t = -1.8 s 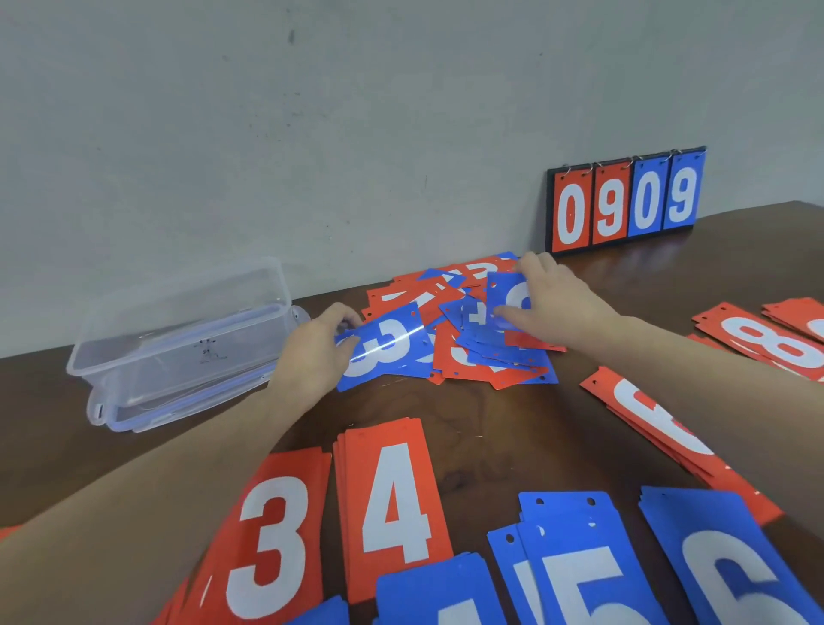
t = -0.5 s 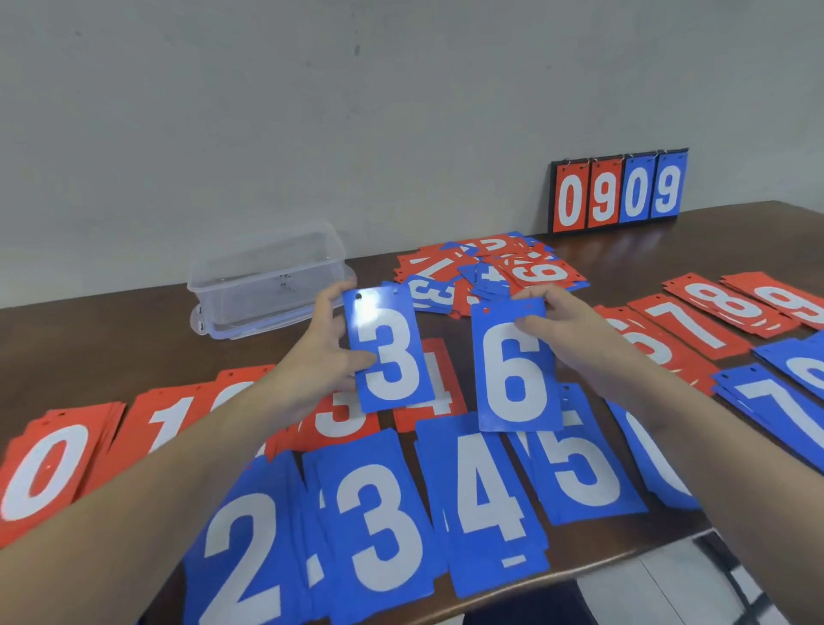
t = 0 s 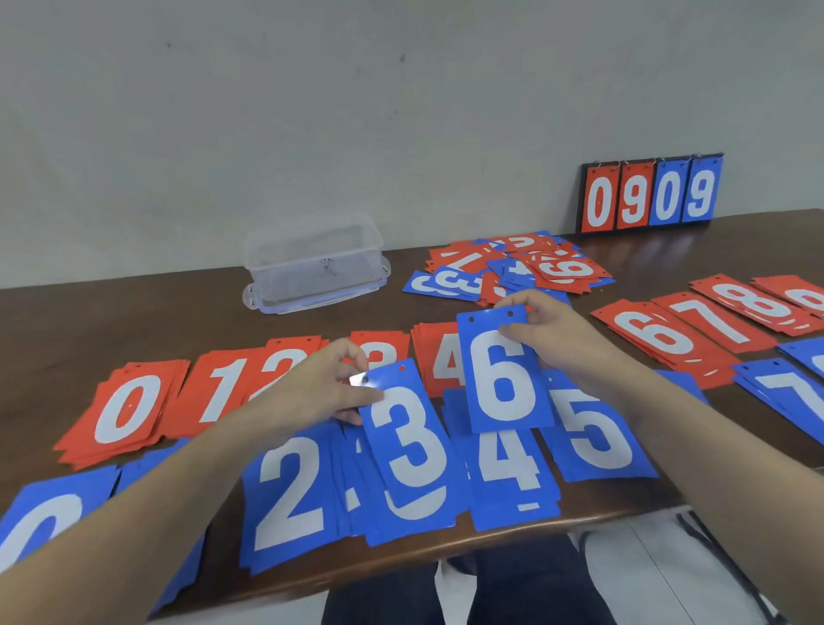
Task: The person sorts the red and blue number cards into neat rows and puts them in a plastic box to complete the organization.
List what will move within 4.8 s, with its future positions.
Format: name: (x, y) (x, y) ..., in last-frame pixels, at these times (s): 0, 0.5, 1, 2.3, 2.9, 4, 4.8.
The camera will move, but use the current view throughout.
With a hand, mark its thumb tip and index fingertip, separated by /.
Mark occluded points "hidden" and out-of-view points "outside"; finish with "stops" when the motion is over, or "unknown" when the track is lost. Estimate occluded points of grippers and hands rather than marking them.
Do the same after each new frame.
blue number 3 card: (406, 432) (399, 452) stops
blue number 6 card: (503, 370) (596, 380) (669, 414) stops
blue number 3 card: (457, 283) (457, 283) (457, 283) (457, 282) (454, 282) (441, 274) (439, 276)
red number 9 card: (564, 269) (564, 269) (564, 269) (559, 268) (552, 274) (498, 315) (536, 275)
left hand: (384, 391)/(366, 376) (442, 378)/(442, 355) (524, 352)/(528, 344) (464, 286)/(446, 270) (450, 281)/(438, 248) (422, 271)/(412, 251) (424, 284)/(420, 276)
right hand: (497, 323)/(496, 312) (590, 330)/(583, 315) (664, 376)/(660, 358) (548, 264)/(570, 257) (535, 285)/(560, 256) (504, 301)/(531, 282) (552, 279)/(564, 266)

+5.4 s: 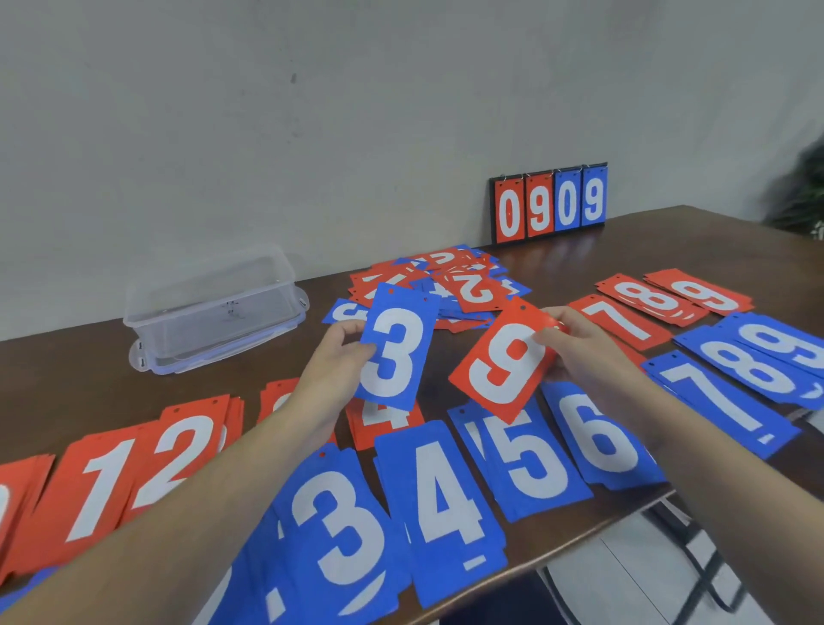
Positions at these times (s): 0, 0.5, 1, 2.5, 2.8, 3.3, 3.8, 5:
blue number 3 card: (395, 348) (358, 400) (266, 477) (319, 504) stops
red number 9 card: (506, 361) (483, 376) (401, 372) (565, 336) (564, 339) (563, 336) (585, 328) (663, 274)
left hand: (379, 339)/(373, 330) (351, 411)/(324, 338) (235, 468)/(221, 420) (470, 338)/(469, 328) (438, 325)/(440, 314) (481, 316)/(485, 298) (555, 306)/(551, 271) (658, 291)/(644, 288)
right hand: (530, 332)/(525, 321) (508, 339)/(504, 333) (434, 362)/(436, 348) (595, 331)/(605, 325) (565, 316)/(574, 310) (575, 328)/(567, 293) (600, 315)/(599, 304) (689, 291)/(683, 283)

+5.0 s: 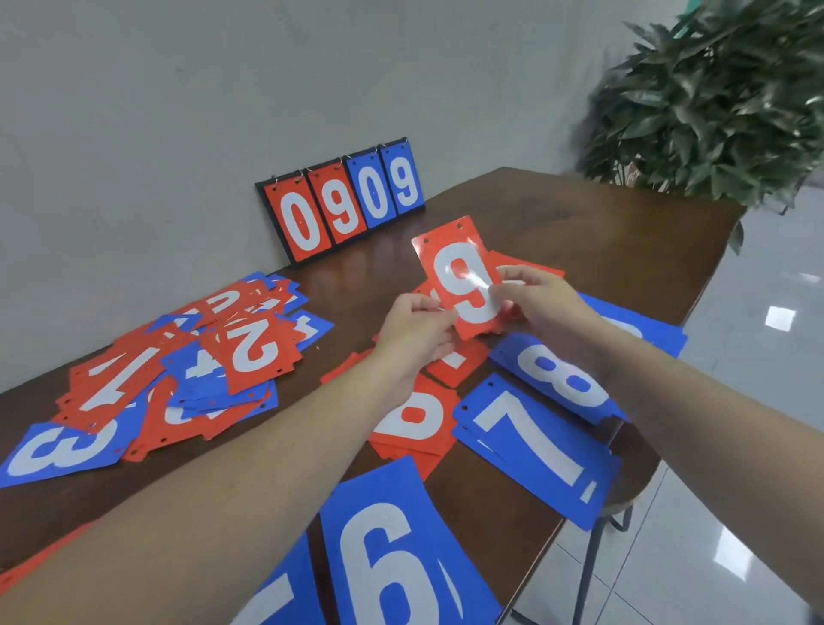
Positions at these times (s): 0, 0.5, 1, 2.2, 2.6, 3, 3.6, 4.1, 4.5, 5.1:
red number 9 card: (463, 277) (515, 279) stops
red number 1 card: (117, 381) (117, 381) (117, 381) (122, 377) (104, 382) outside outside outside outside outside
red number 2 card: (251, 345) (251, 345) (251, 345) (228, 349) (215, 358) (160, 400) (68, 511) outside outside outside
left hand: (455, 309)/(443, 305) (395, 293)/(391, 288) (311, 323)/(314, 316) (112, 398)/(107, 392) (14, 467)/(7, 460) outside outside outside unknown
right hand: (491, 296)/(483, 287) (537, 269)/(534, 244) (409, 298)/(404, 294) (216, 381)/(216, 329) (198, 374)/(223, 292) (170, 432)/(203, 374) (104, 491)/(119, 475) outside outside outside

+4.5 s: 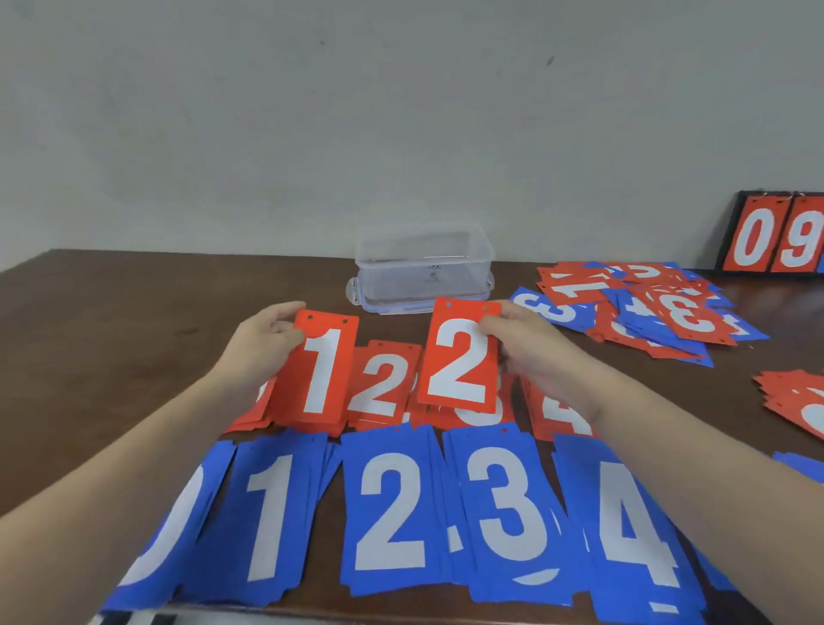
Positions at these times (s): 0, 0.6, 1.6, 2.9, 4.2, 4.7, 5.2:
red number 2 card: (461, 356) (392, 365) hidden hidden (389, 390) stops
red number 1 card: (578, 289) (578, 289) (578, 289) (579, 284) (488, 314) (382, 339) (309, 374)
red number 3 card: (688, 314) (688, 314) (688, 314) (674, 300) (627, 307) (528, 321) (465, 344)
left hand: (299, 334)/(307, 305) (304, 357)/(308, 321) (538, 314)/(549, 300) (559, 299)/(562, 266) (467, 283)/(471, 272) (374, 301)/(372, 288) (313, 333)/(322, 311)
right hand: (478, 325)/(466, 318) (400, 348)/(402, 319) (625, 317)/(623, 309) (687, 323)/(690, 270) (666, 295)/(654, 305) (562, 312)/(562, 304) (486, 316)/(484, 302)

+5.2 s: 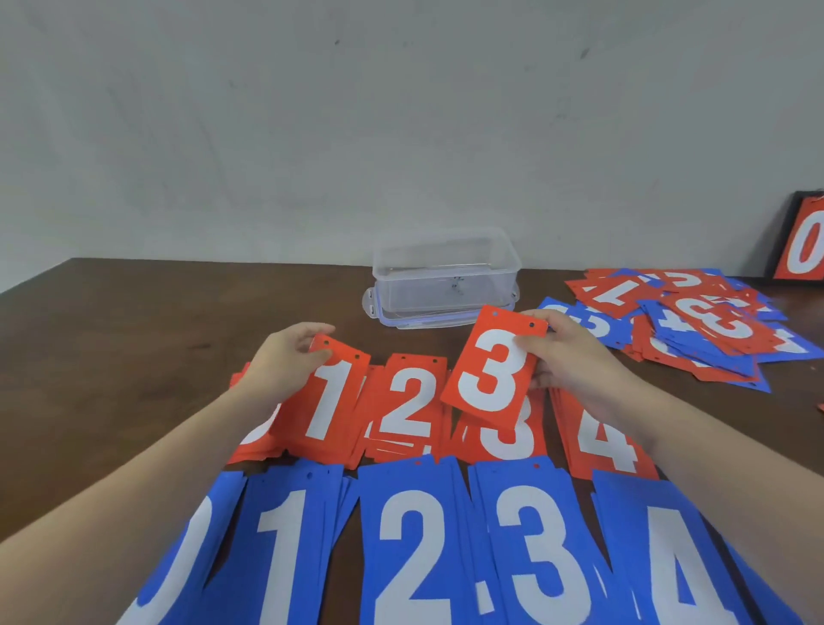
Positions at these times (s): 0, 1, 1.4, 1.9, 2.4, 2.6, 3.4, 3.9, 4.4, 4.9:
red number 3 card: (492, 367) (500, 407) stops
red number 1 card: (615, 292) (615, 292) (615, 292) (615, 292) (621, 293) (625, 294) (630, 278) (622, 298) (527, 324) (357, 365)
red number 3 card: (715, 318) (715, 318) (715, 318) (715, 318) (716, 319) (717, 319) (759, 290) (762, 283) (635, 331) (514, 345)
red number 3 card: hidden hidden hidden hidden hidden hidden (714, 315) (721, 330) stops
left hand: (329, 352)/(338, 328) (452, 342)/(465, 331) (551, 330)/(563, 321) (627, 315)/(615, 294) (619, 309)/(600, 288) (620, 309)/(605, 285) (597, 301)/(600, 255) (575, 283)/(581, 239) (490, 288)/(505, 274) (342, 328)/(353, 304)
right hand: (515, 335)/(512, 320) (517, 371)/(520, 345) (639, 348)/(637, 338) (762, 336)/(751, 326) (720, 334)/(744, 320) (717, 337)/(751, 304) (789, 303)/(777, 305) (812, 280)/(799, 280) (678, 313)/(677, 299) (549, 340)/(541, 318)

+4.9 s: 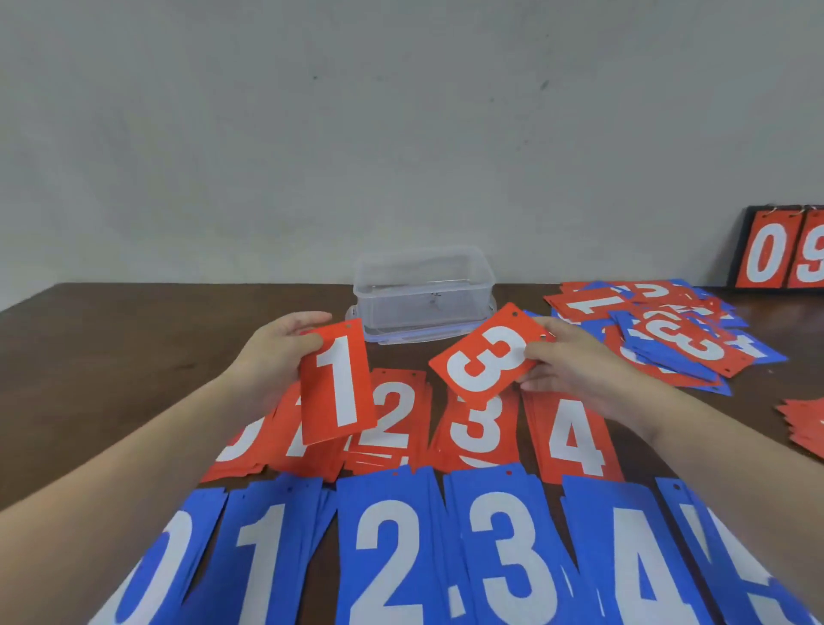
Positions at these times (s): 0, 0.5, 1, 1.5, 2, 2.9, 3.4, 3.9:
red number 1 card: (337, 380) (304, 413) (311, 415) stops
red number 3 card: (488, 357) (445, 377) (505, 390) (484, 422) (472, 432) stops
red number 1 card: (592, 304) (592, 304) (592, 304) (592, 304) (592, 304) (588, 309) (581, 309) (560, 294)
red number 3 card: (686, 340) (686, 340) (686, 340) (686, 340) (686, 340) (690, 335) (708, 336) (708, 318)
left hand: (322, 344)/(333, 321) (301, 378)/(314, 359) (381, 364)/(394, 356) (433, 361)/(449, 357) (553, 347)/(566, 337) (582, 320)/(578, 302) (560, 317)/(560, 318) (549, 295)/(551, 290)
right hand: (520, 351)/(512, 330) (468, 358)/(454, 330) (524, 360)/(517, 336) (500, 385)/(498, 355) (673, 356)/(667, 347) (688, 359)/(699, 337) (716, 359)/(736, 309) (749, 315)/(736, 316)

